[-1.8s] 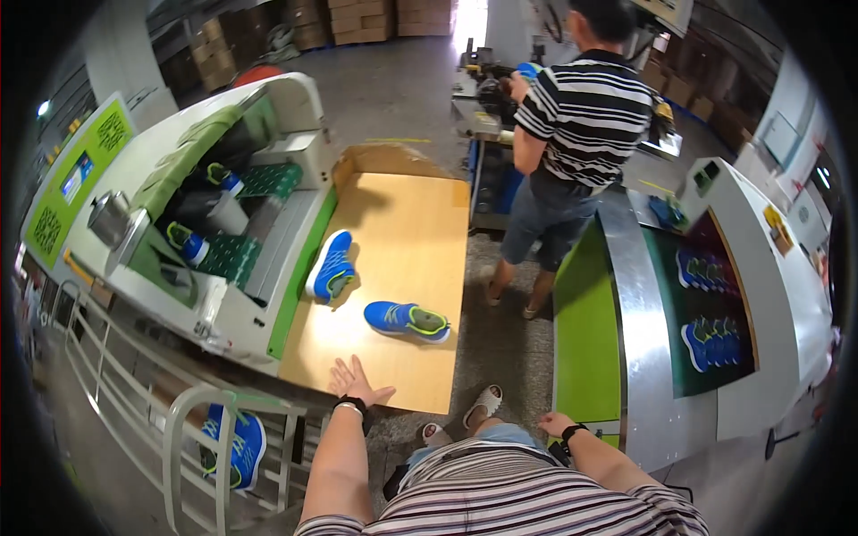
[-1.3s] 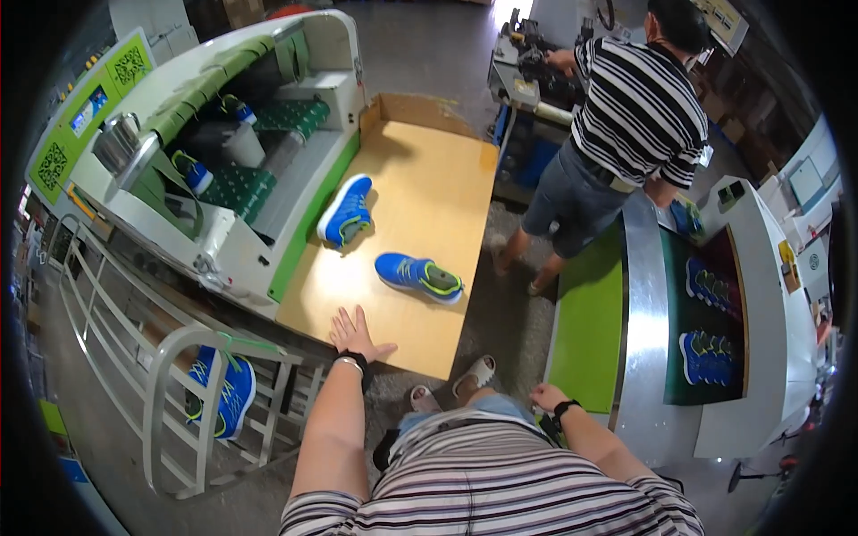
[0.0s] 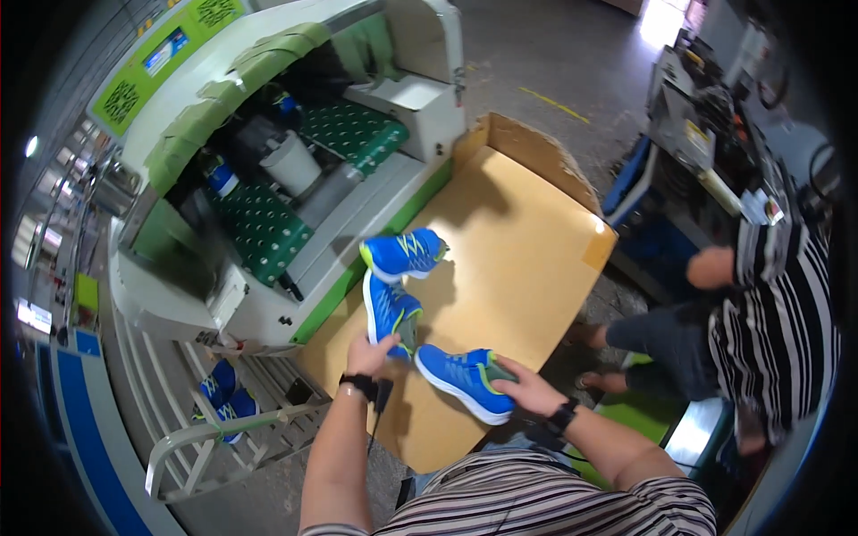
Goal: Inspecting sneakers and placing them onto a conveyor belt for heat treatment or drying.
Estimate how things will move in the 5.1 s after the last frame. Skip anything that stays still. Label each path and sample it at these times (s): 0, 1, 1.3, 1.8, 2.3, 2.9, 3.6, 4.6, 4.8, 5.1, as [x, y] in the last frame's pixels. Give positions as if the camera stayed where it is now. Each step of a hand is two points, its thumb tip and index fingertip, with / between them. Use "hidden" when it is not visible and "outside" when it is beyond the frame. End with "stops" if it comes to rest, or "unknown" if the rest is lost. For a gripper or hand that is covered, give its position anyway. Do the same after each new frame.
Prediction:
blue sneaker: [464, 381] [296, 134] stops
blue sneaker: [390, 312] [404, 342] [348, 297] [221, 170] stops
blue sneaker: [402, 253] [402, 253] [402, 253] [402, 253] [375, 323] [380, 367] [463, 362] [524, 332] [485, 340] [463, 354]
blue sneaker: hidden hidden hidden hidden hidden [426, 275] [426, 275] [447, 317] [447, 363] [437, 386]
left hand: [396, 336]/[390, 339] [402, 369]/[389, 338] [348, 321]/[314, 309] [370, 348]/[334, 314] [391, 375]/[352, 347] [394, 382]/[375, 372] [421, 324]/[402, 313] [467, 339]/[437, 311] [482, 378]/[440, 360] [462, 413]/[432, 393]
right hand: [492, 385]/[496, 357] [408, 294]/[421, 264] [383, 290]/[379, 255] [300, 238]/[292, 209] [404, 315]/[412, 294] [444, 415]/[434, 395] [479, 394]/[481, 347] [522, 355]/[543, 321] [491, 370]/[504, 330] [480, 392]/[484, 341]

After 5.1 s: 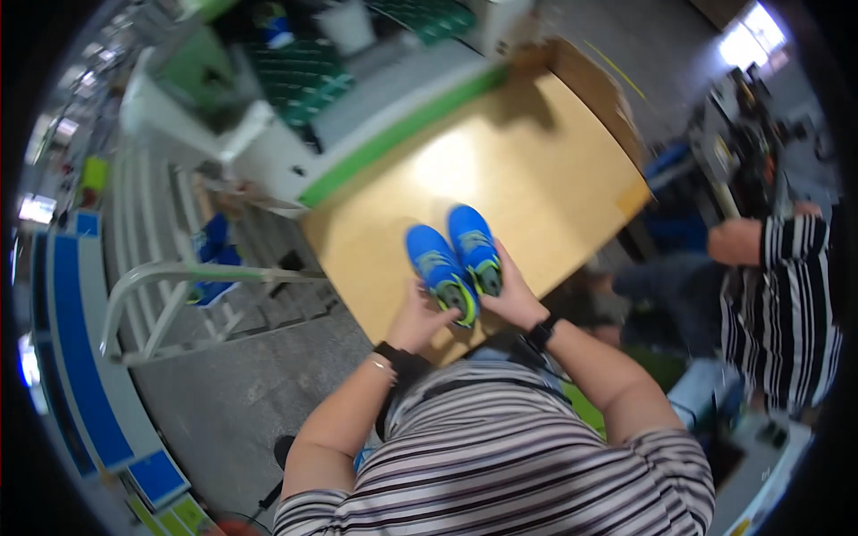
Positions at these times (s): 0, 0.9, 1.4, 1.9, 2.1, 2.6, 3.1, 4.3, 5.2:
blue sneaker: [475, 248] [474, 253] [473, 254] [472, 254] [472, 253] [475, 253] [481, 268] [494, 275] [486, 285]
blue sneaker: [440, 272] [442, 289] stops
blue sneaker: [771, 171] [771, 171] [379, 179] [398, 180] [395, 170] [332, 254] [391, 309] [398, 304] [398, 304]
blue sneaker: hidden hidden hidden hidden hidden hidden hidden [420, 143] [444, 127]
left hand: [457, 312]/[430, 284] [402, 269]/[398, 249] [450, 198]/[439, 160] [396, 197]/[398, 214] [402, 176]/[390, 193] [354, 260]/[331, 249] [432, 313]/[413, 273] [438, 323]/[450, 278] [438, 153]/[410, 151]

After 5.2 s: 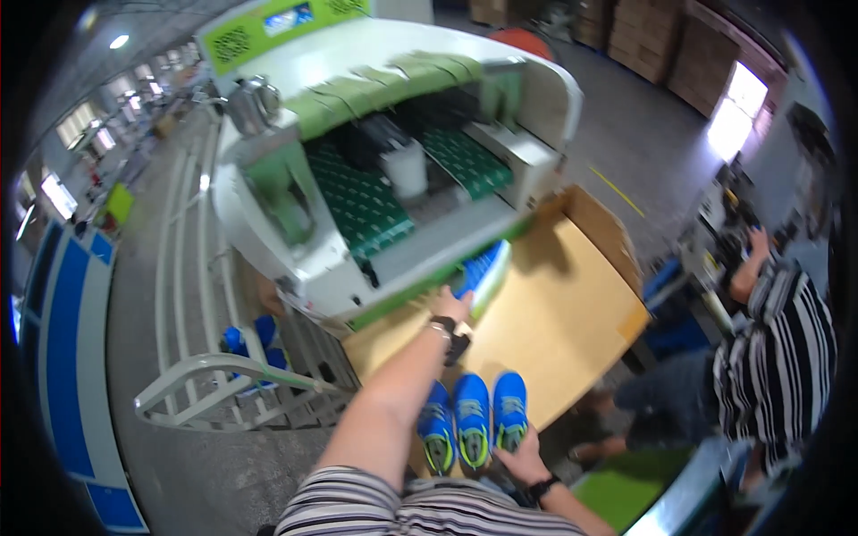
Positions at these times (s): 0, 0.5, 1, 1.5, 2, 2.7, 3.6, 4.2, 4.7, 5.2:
blue sneaker: [509, 411] [510, 408] [517, 225] [426, 122] stops
blue sneaker: [472, 421] [472, 421] [472, 421] [472, 421] [472, 421] [472, 421] [390, 231] [381, 210] [374, 194] [374, 194]
blue sneaker: [436, 426] [436, 426] [436, 426] [436, 426] [436, 426] [436, 426] [436, 426] [436, 426] [432, 406] [459, 413]
blue sneaker: [483, 276] [521, 282] [405, 225] [353, 154] stops
blue sneaker: hidden hidden [705, 269] [705, 269] [521, 270] [528, 374] [497, 286] [463, 154] stops
left hand: [473, 296]/[446, 290] [515, 311]/[501, 281] [413, 268]/[395, 250] [410, 295]/[382, 262] [435, 423]/[421, 393] [483, 411]/[470, 370] [411, 257]/[361, 228] [400, 213]/[347, 203] [456, 432]/[454, 401] [448, 409]/[459, 415]
right hand: [495, 450]/[525, 420] [499, 455]/[531, 422] [535, 277]/[548, 249] [481, 273]/[488, 240] [484, 323]/[496, 295] [510, 403]/[536, 378] [506, 318]/[529, 291] [481, 195]/[501, 163] [487, 452]/[491, 422] [451, 444]/[471, 411]

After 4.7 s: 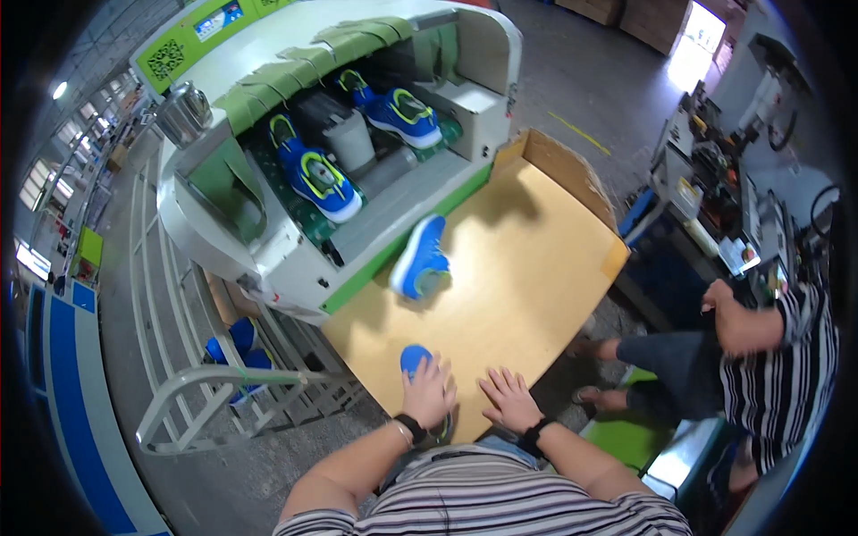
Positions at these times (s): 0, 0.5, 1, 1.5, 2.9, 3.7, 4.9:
blue sneaker: [420, 375] [447, 380] [516, 352] [515, 351] [353, 85] stops
blue sneaker: [422, 257] [422, 257] [423, 251] [405, 330] [279, 139] stops
blue sneaker: hidden [759, 216] [759, 216] [759, 216] [759, 216] [498, 302] [504, 463]
left hand: [450, 397]/[442, 366] [436, 376]/[450, 379] [417, 293]/[408, 248] [408, 371]/[386, 326] [350, 231]/[304, 212] [418, 395]/[382, 350] [405, 388]/[381, 329]
right hand: [486, 412]/[484, 381] [447, 411]/[461, 373] [508, 388]/[534, 359] [508, 394]/[535, 362] [445, 163]/[462, 134] [473, 323]/[466, 309] [461, 412]/[472, 388]

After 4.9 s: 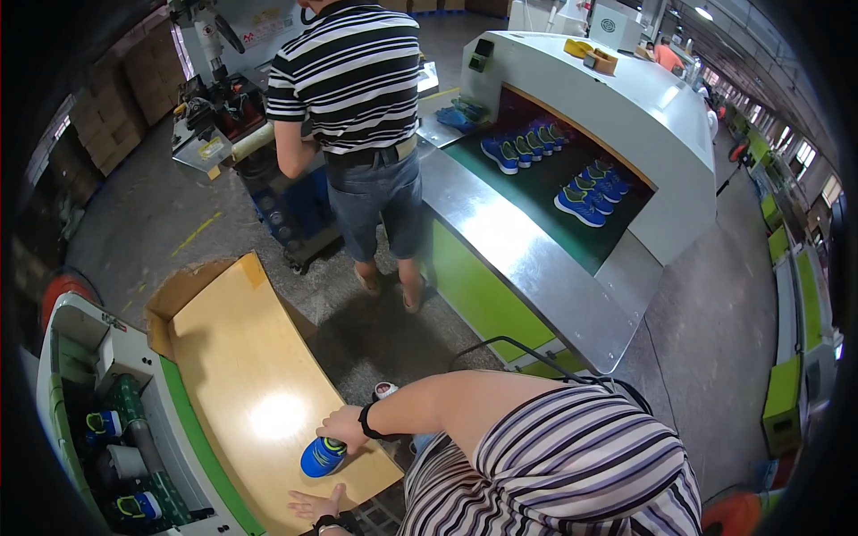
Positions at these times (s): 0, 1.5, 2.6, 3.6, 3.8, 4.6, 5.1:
blue sneaker: [326, 453] [308, 467] [265, 398] [117, 411] [95, 433] stops
blue sneaker: hidden [212, 433] [234, 419] [151, 501] [123, 508] stops
blue sneaker: hidden [225, 103] [225, 103] [225, 103] [225, 103] [178, 380] [218, 359]
right hand: [352, 449]/[329, 435] [354, 447]/[329, 430] [316, 404]/[291, 371] [129, 419]/[105, 390] [222, 454]/[193, 438] [201, 396]/[185, 374] [210, 368]/[210, 334]

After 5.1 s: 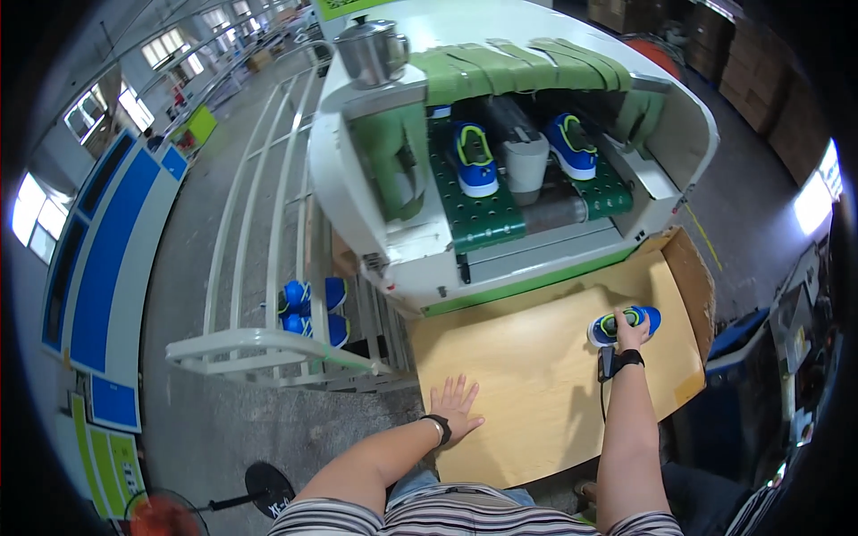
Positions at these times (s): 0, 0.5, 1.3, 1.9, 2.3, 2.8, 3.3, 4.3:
blue sneaker: [625, 326] [541, 423] [545, 496] [535, 464] [587, 434] [635, 446] [650, 469] [560, 448]
blue sneaker: hidden hidden [625, 333] [625, 333] [625, 333] [647, 331] [604, 378] [520, 446]
left hand: [483, 420]/[475, 385] [486, 423]/[479, 381] [471, 426]/[472, 366] [474, 430]/[470, 371] [507, 387]/[493, 350] [600, 314]/[579, 301] [558, 367]/[566, 334] [482, 457]/[486, 421]
right hand: [617, 311]/[648, 315] [545, 448]/[548, 414] [515, 475]/[548, 461] [517, 480]/[552, 463] [570, 450]/[602, 441] [563, 450]/[593, 439] [561, 448]/[592, 435] [536, 462]/[576, 451]

